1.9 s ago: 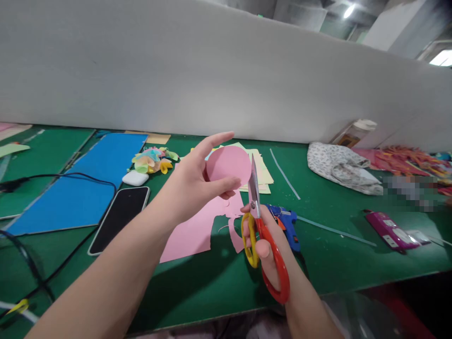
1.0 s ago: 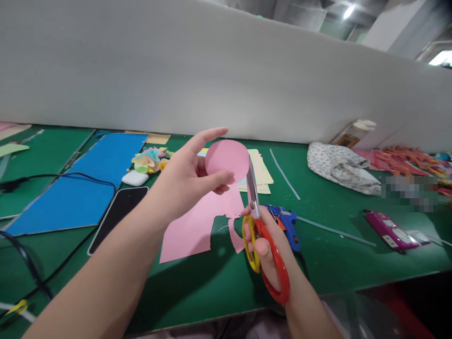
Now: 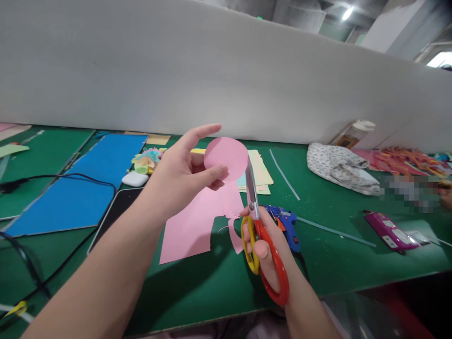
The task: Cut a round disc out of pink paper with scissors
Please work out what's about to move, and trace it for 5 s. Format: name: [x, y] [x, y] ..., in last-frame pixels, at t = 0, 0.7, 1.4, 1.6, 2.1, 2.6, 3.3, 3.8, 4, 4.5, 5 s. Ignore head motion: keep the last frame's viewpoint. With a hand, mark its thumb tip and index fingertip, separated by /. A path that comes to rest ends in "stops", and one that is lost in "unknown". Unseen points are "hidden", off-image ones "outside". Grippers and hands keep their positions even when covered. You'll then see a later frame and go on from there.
pink paper disc: [226, 159] [231, 164] [225, 157] [228, 159] [233, 167] [228, 164] [226, 165] [228, 169] [227, 169] [226, 166] [222, 159]
left hand: [229, 168]/[220, 129] [231, 173]/[225, 133] [222, 162]/[210, 123] [223, 163]/[214, 125] [228, 170]/[224, 132] [222, 163]/[215, 126] [232, 176]/[222, 130] [234, 181]/[228, 136] [232, 179]/[225, 133] [228, 173]/[221, 131] [221, 162]/[209, 123]

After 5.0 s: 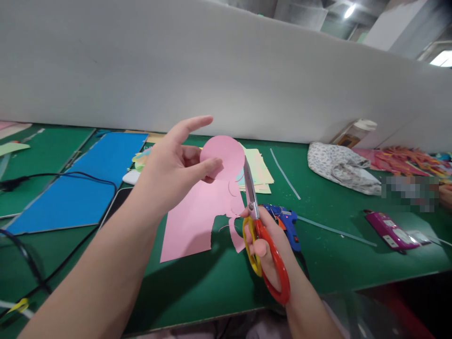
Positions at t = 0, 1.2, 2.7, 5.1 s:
pink paper disc: [222, 158] [223, 160] [221, 162] [226, 232]
left hand: [221, 161]/[210, 121] [219, 160]/[208, 119] [218, 156]/[206, 117] [229, 244]/[214, 218]
right hand: [262, 252]/[239, 218] [260, 251]/[239, 219] [259, 253]/[237, 219] [237, 242]/[241, 215]

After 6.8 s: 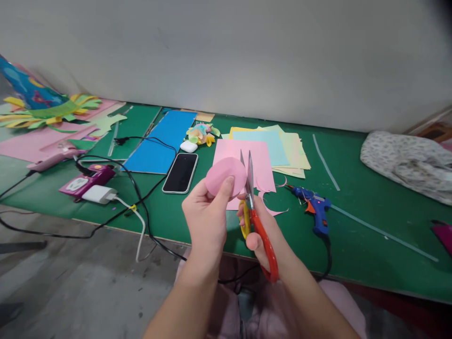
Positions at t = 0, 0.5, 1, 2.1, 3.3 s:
left hand: [232, 177]/[228, 176] [234, 177]/[229, 176] [235, 175]/[228, 172] [235, 175]/[226, 169] [234, 175]/[224, 165]
right hand: [254, 248]/[237, 198] [259, 242]/[238, 199] [258, 239]/[237, 201] [257, 241]/[238, 202] [253, 240]/[239, 203]

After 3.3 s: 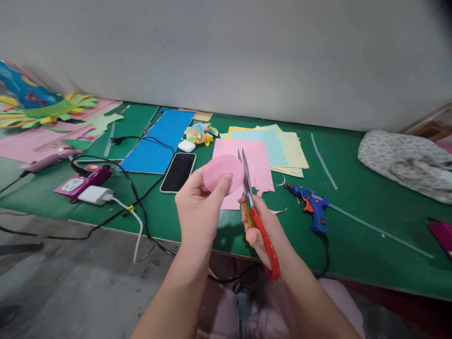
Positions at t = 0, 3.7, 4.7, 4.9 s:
left hand: [232, 175]/[221, 164] [232, 177]/[216, 159] [227, 172]/[209, 153] [226, 172]/[208, 152]

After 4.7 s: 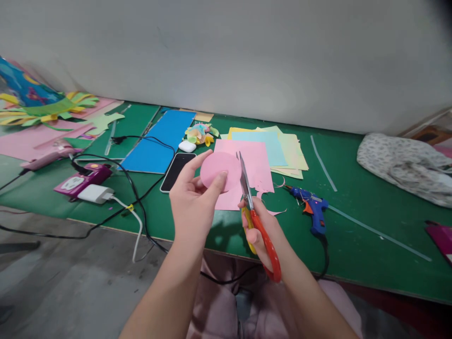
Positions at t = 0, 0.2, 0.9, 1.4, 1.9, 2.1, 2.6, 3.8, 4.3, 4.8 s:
pink paper disc: [221, 171] [220, 171] [215, 169] [214, 169] [211, 168] [210, 167] [227, 173] [235, 178] stops
scissors with red and yellow handles: [251, 210] [251, 210] [249, 210] [249, 210] [248, 209] [249, 213] [262, 204] [257, 208] stops
left hand: [228, 173]/[210, 153] [226, 172]/[209, 152] [222, 169]/[204, 150] [219, 168]/[202, 150] [216, 168]/[199, 150] [212, 165]/[208, 166] [235, 172]/[225, 176] [242, 180]/[235, 177] stops

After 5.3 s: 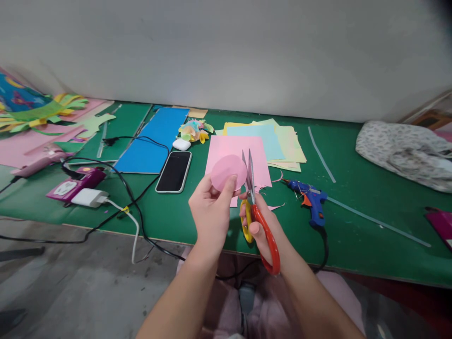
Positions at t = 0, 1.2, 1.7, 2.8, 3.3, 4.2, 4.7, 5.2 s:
pink paper disc: [228, 173] [228, 173] [228, 173] [228, 173] [227, 172] [222, 170] [220, 168] [217, 167]
left hand: [235, 175]/[229, 174] [234, 175]/[228, 172] [235, 175]/[229, 173] [235, 174]/[229, 172] [235, 173]/[226, 171] [228, 170]/[216, 162] [225, 170]/[211, 160] [222, 168]/[206, 158]
right hand: [256, 228]/[238, 198] [255, 230]/[238, 199] [254, 225]/[238, 200] [253, 225]/[239, 201] [251, 225]/[239, 202] [247, 224]/[238, 206] [245, 225]/[238, 207] [242, 224]/[238, 209]

